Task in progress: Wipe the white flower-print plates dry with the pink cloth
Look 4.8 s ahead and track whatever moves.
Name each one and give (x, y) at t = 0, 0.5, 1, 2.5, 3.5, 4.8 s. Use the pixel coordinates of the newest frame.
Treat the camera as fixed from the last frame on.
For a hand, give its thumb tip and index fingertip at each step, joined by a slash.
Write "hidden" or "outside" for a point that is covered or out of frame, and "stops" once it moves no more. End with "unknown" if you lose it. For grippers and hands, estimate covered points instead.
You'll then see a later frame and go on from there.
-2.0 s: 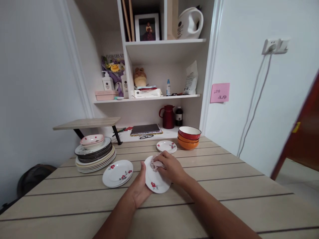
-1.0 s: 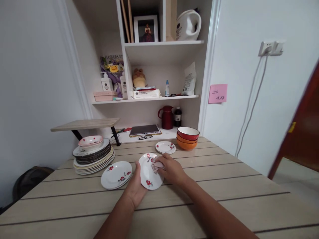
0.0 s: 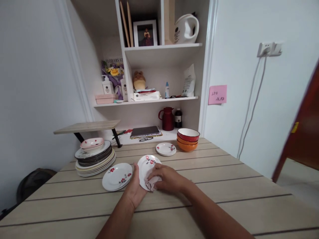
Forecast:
pale pink cloth: (153, 180) (158, 171) (155, 163) (160, 171) (155, 165) (158, 176)
right hand: (156, 189)/(147, 181) (160, 177)/(155, 170) (159, 166)/(153, 161) (164, 175)/(158, 170) (157, 170)/(151, 165) (164, 182)/(157, 177)

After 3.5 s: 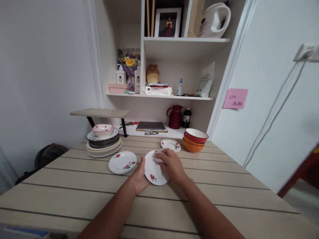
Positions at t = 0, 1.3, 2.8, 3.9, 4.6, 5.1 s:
pale pink cloth: (159, 158) (160, 168) (154, 176) (152, 168) (161, 169) (162, 162)
left hand: (146, 155)/(158, 156) (142, 154)/(157, 154) (140, 154)/(155, 155) (146, 154)/(158, 155) stops
right hand: (160, 162)/(155, 157) (165, 174)/(159, 169) (158, 182)/(148, 179) (155, 175)/(145, 168) (165, 172)/(158, 170) (166, 164)/(160, 160)

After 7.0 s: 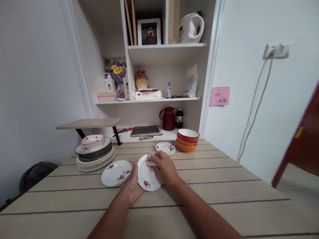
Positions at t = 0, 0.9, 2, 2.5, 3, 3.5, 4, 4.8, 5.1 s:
white flower-print plate: (150, 173) (149, 169) (144, 167) (152, 175) (152, 176) (150, 177) (150, 176) stops
pale pink cloth: (151, 161) (142, 181) (144, 179) (155, 160) (150, 163) (144, 174) (150, 184) (149, 174) (158, 168)
left hand: (139, 162)/(150, 161) (138, 163)/(148, 164) (131, 161)/(147, 159) (140, 163)/(153, 163) (139, 162)/(154, 161) (135, 162)/(154, 163) (136, 162)/(156, 164) (141, 162)/(154, 163) (140, 163)/(153, 162)
right hand: (154, 166)/(149, 160) (147, 189)/(136, 179) (147, 184)/(137, 173) (158, 164)/(153, 153) (151, 169)/(147, 157) (148, 180)/(138, 172) (157, 187)/(144, 189) (153, 176)/(143, 173) (160, 170)/(153, 166)

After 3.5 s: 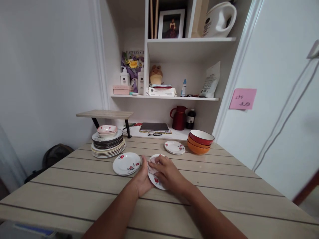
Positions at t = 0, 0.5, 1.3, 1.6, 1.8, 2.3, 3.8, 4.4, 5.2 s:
pale pink cloth: (153, 167) (159, 178) (158, 169) (167, 165) (167, 169) (155, 170) (164, 161) (153, 167) (168, 157)
right hand: (157, 174)/(147, 165) (165, 182)/(153, 181) (162, 171)/(152, 166) (168, 167)/(162, 161) (169, 172)/(166, 166) (162, 177)/(150, 167) (165, 164)/(162, 158) (157, 181)/(149, 160) (169, 160)/(168, 153)

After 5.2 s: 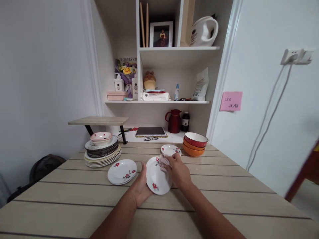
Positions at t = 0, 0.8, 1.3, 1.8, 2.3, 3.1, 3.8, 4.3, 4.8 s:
white flower-print plate: (159, 175) (155, 175) (149, 168) (157, 173) (161, 179) (155, 173) (153, 171) (152, 170) (156, 174)
pale pink cloth: (165, 162) (151, 176) (161, 177) (164, 171) (158, 168) (152, 173) (153, 175) (161, 173) (155, 172)
left hand: (146, 162)/(161, 163) (143, 162)/(159, 164) (136, 160)/(150, 157) (146, 161)/(161, 161) (151, 164)/(166, 165) (145, 161)/(157, 160) (143, 161)/(158, 161) (140, 160)/(153, 156) (146, 161)/(159, 161)
right hand: (166, 165)/(165, 158) (156, 184)/(145, 175) (163, 179)/(158, 173) (163, 168)/(167, 164) (158, 169)/(157, 165) (157, 184)/(149, 173) (157, 182)/(150, 179) (164, 180)/(158, 168) (157, 179)/(150, 168)

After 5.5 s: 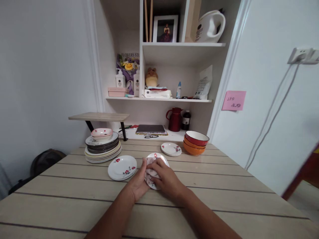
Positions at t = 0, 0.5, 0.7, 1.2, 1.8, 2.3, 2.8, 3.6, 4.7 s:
white flower-print plate: (157, 171) (157, 171) (158, 170) (159, 173) (156, 169) (161, 175) (161, 178) (153, 164) (150, 163)
pale pink cloth: (152, 169) (161, 170) (153, 182) (164, 161) (159, 180) (166, 161) (158, 163) (155, 171) (156, 174)
left hand: (148, 159)/(160, 160) (146, 159)/(159, 159) (147, 159)/(160, 161) (149, 160)/(161, 161) (146, 159)/(158, 159) (153, 161)/(165, 163) (155, 163)/(167, 164) (144, 158)/(154, 155) (141, 156)/(151, 153)
right hand: (155, 180)/(146, 170) (165, 175)/(159, 168) (157, 187)/(150, 179) (164, 168)/(161, 160) (163, 188)/(157, 177) (166, 164)/(165, 158) (157, 168)/(152, 160) (157, 178)/(151, 171) (159, 179)/(155, 171)

